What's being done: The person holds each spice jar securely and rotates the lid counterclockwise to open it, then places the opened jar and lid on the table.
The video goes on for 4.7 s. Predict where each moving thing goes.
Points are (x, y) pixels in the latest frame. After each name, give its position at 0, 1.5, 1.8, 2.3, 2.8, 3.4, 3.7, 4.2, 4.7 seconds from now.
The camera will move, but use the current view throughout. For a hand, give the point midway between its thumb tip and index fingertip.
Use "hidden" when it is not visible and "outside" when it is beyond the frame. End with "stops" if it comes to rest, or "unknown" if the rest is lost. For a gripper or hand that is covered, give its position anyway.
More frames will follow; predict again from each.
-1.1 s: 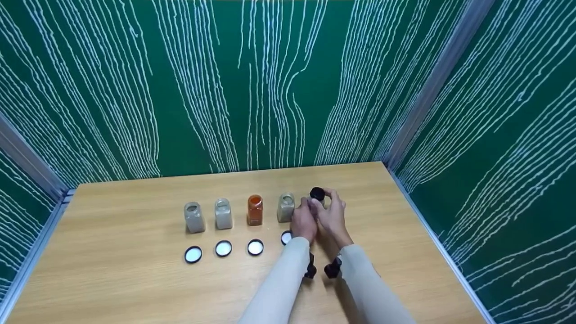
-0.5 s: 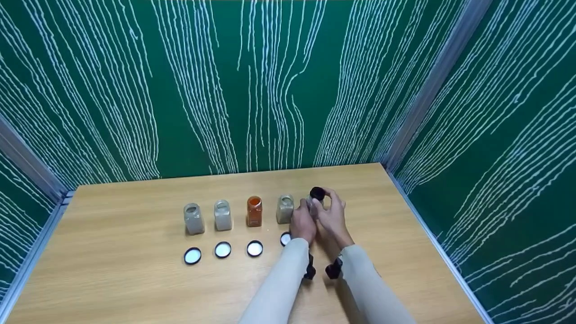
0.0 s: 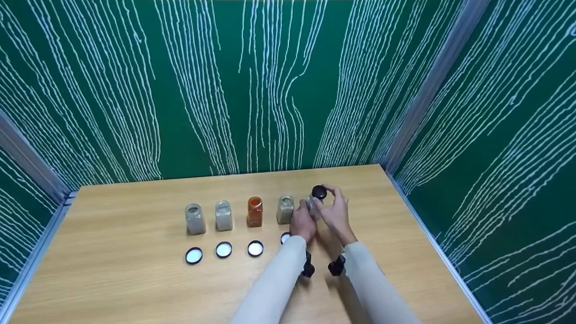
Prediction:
black jar lid with white liner: (319, 192) (327, 195) (330, 198) (330, 209) (327, 222) (322, 231) (320, 233) stops
right hand: (331, 190) (338, 193) (339, 197) (340, 207) (336, 221) (330, 230) stops

